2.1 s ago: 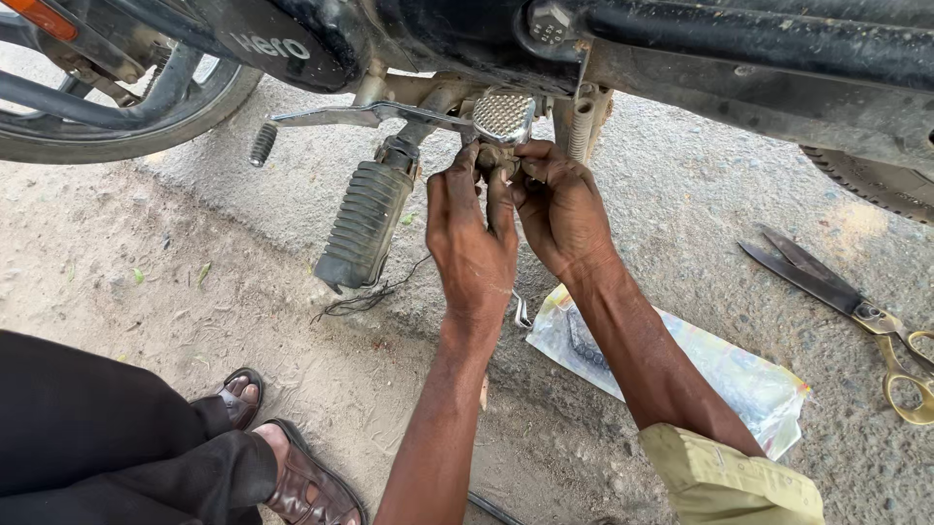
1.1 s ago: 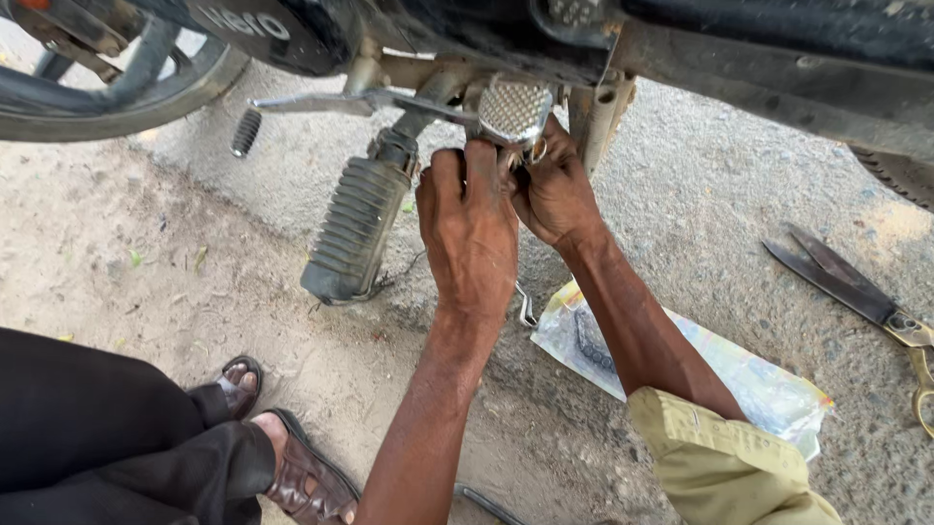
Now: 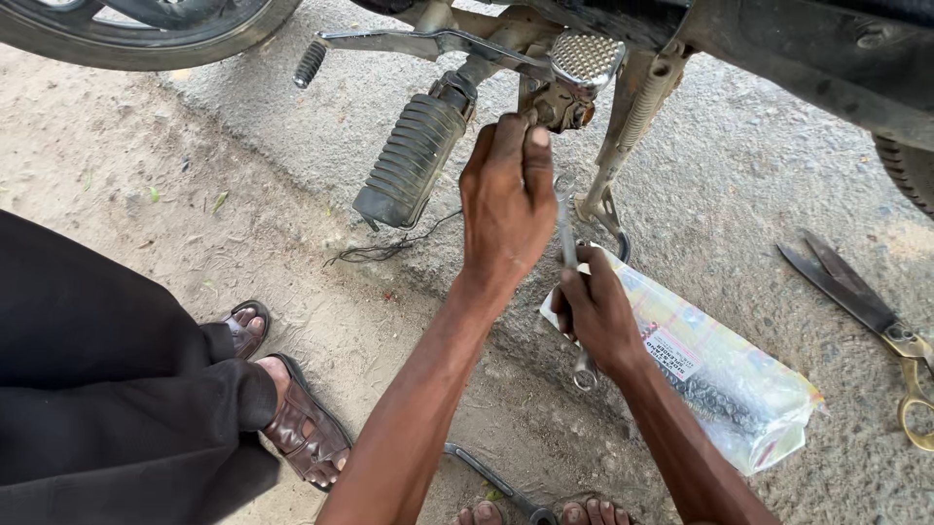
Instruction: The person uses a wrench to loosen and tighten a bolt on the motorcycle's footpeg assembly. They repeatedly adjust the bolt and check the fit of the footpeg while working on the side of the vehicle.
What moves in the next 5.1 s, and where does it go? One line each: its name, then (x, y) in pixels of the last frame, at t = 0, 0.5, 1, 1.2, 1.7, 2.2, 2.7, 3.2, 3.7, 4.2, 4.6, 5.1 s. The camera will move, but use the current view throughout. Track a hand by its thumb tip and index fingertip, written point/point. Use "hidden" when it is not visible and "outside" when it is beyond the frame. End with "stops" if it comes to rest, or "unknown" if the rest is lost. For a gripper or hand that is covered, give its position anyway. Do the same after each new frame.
silver ring wrench: (572, 277) (530, 219) (550, 122) (565, 120) (643, 184) (533, 222) (558, 203) (622, 234) (505, 216) (706, 89) (614, 219) (505, 213)
hex bolt: (544, 111) (552, 112) (569, 113) (575, 114) (577, 118) (572, 116) (578, 111) (573, 103) (580, 108) (588, 104) stops
left hand: (540, 132)/(537, 135) (510, 137)/(524, 120) (554, 127)/(545, 121) (558, 127)/(551, 128) (552, 114)/(566, 90) (541, 126)/(568, 98) (534, 103)/(585, 95) (550, 129)/(574, 101) (536, 112)/(547, 94) (544, 116)/(569, 95) (534, 92)/(592, 88) (533, 85)/(568, 76)
right hand: (564, 274)/(560, 271) (532, 222)/(520, 250) (514, 216)/(491, 209) (529, 228)/(506, 218) (665, 203)/(671, 211) (551, 221)/(543, 244) (561, 209)/(554, 224) (656, 218)/(633, 236) (540, 188)/(530, 195) (734, 76)/(738, 89) (639, 215)/(621, 240) (556, 183)/(538, 190)

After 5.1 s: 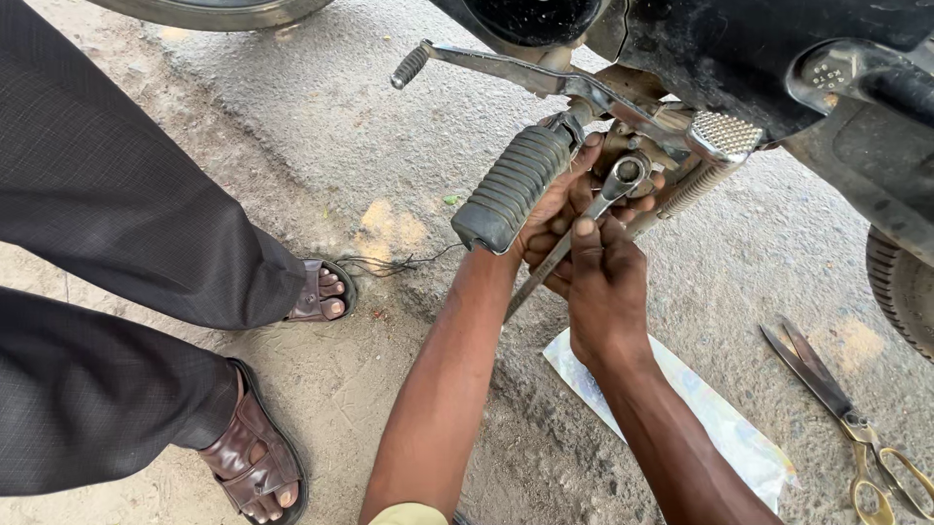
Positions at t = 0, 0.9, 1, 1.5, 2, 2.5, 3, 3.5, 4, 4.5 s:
silver ring wrench: (558, 254) (591, 276) (577, 277) (712, 195) (569, 273) (544, 230) (694, 226) (582, 285) (540, 233) (745, 294)
left hand: (593, 141)/(618, 139) (599, 152)/(624, 149) (600, 145)/(617, 140) (603, 155)/(630, 143) (586, 149)/(609, 138) (582, 121)/(601, 134) (598, 149)/(608, 155) (592, 149)/(609, 145) (589, 136)/(597, 149) (586, 151)/(592, 142)
right hand: (594, 234)/(571, 237) (621, 240)/(607, 248) (614, 229)/(599, 233) (712, 203)/(725, 217) (610, 246)/(595, 242) (588, 208)/(571, 197) (667, 214)/(665, 216) (604, 262)/(590, 270) (576, 219)/(551, 222) (711, 281)/(688, 281)

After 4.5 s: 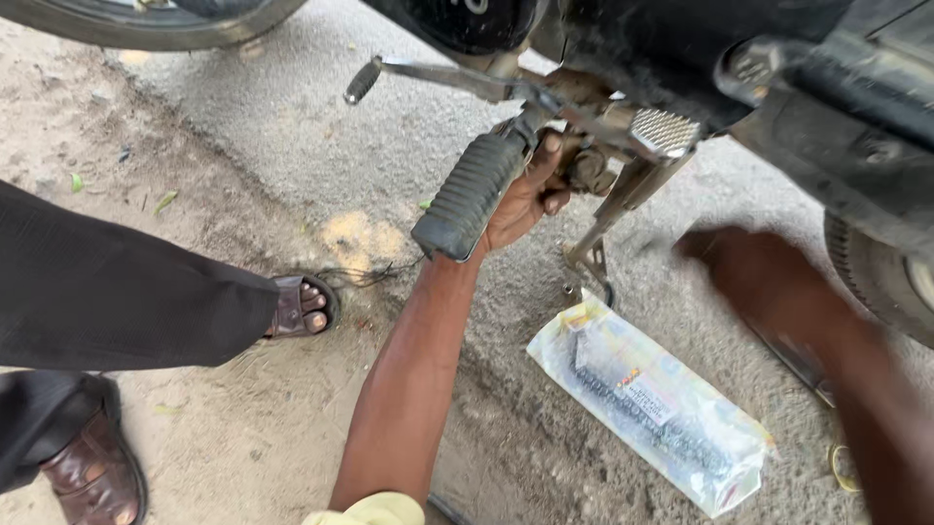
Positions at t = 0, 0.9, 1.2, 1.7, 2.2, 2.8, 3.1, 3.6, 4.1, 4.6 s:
silver ring wrench: (715, 277) (671, 432) (710, 484) (557, 291) (545, 231) (593, 291) (704, 277) (696, 226) (570, 289) (538, 279)
hex bolt: (587, 169) (587, 169) (587, 169) (587, 169) (593, 184) (597, 201) (598, 204) (588, 192) (605, 195) (597, 199)
left hand: (549, 149)/(556, 140) (617, 203)/(574, 172) (618, 203)/(577, 173) (552, 197)/(555, 174) (575, 194)/(554, 189) (552, 191)/(562, 172) (532, 186)/(560, 177) (554, 164)/(606, 165) (556, 166)/(602, 176) (561, 174)/(598, 181)
right hand: (681, 267)/(661, 268) (663, 415)/(651, 427) (686, 446)/(686, 463) (551, 296)/(532, 307) (514, 251)/(487, 239) (588, 281)/(576, 327) (670, 277)/(714, 325) (692, 236)/(718, 235) (575, 291)/(550, 307) (557, 272)/(525, 293)

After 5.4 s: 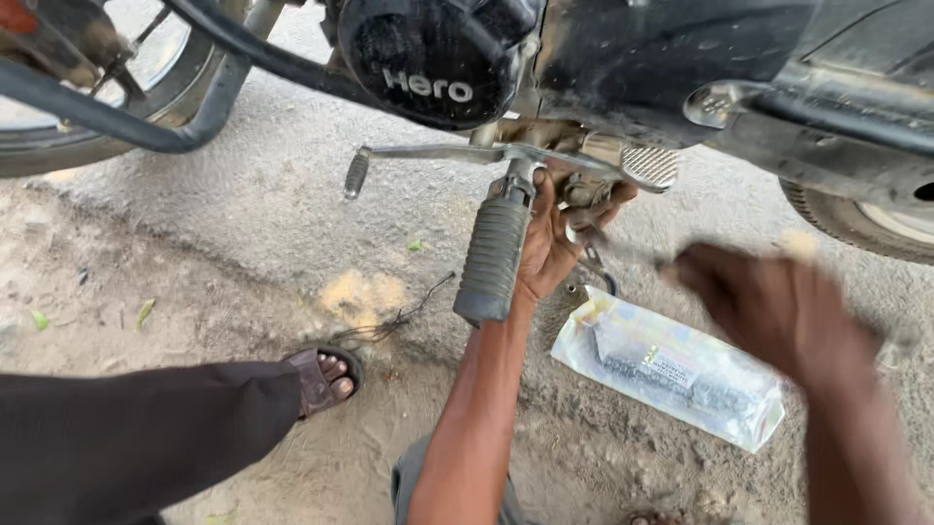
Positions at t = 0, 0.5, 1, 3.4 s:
silver ring wrench: (693, 277) (571, 286) (654, 274) hidden
left hand: (546, 182)/(569, 157) (536, 185)/(573, 166) (541, 192)/(560, 176) unknown
right hand: (654, 268)/(663, 257) (576, 280)/(555, 307) (633, 260)/(633, 263) unknown

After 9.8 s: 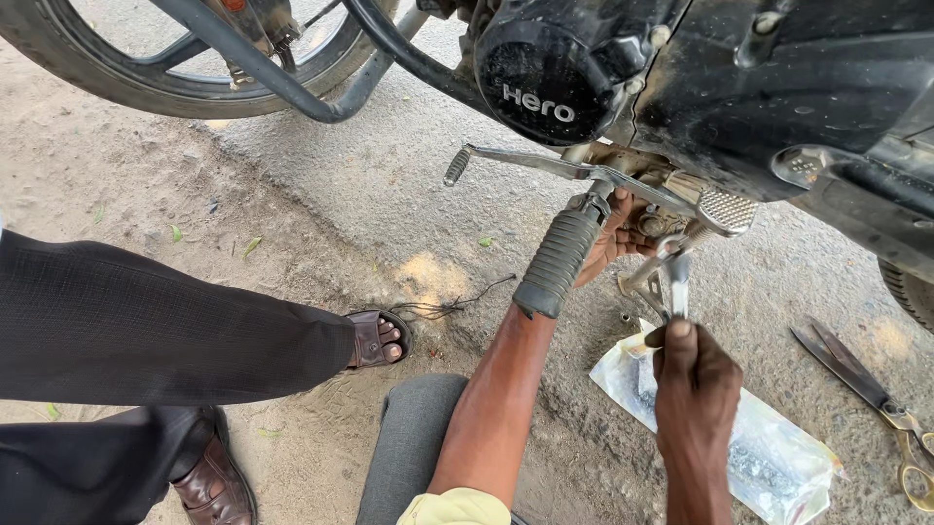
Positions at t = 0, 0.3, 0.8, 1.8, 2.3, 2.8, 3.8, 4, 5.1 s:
silver ring wrench: (679, 332) (619, 320) (601, 315) (627, 308) (590, 301) (717, 290) (606, 309) (711, 286) (612, 316)
hex bolt: (655, 225) (655, 225) (643, 231) (638, 225) (636, 230) (634, 234) (636, 238) (633, 234) (638, 242)
left hand: (621, 206)/(640, 202) (617, 209)/(623, 199) (612, 210)/(614, 202) (615, 198)/(625, 195) (610, 202)/(615, 199) (606, 217)/(616, 207) (604, 216)/(608, 204) (609, 213)/(610, 225) (605, 222)/(609, 212)
right hand: (671, 326)/(646, 339) (629, 301)/(600, 318) (620, 292)/(588, 313) (637, 295)/(619, 319) (604, 284)/(577, 301) (710, 290)/(725, 301) (612, 284)/(588, 315) (704, 279)/(727, 297) (618, 298)/(584, 315)

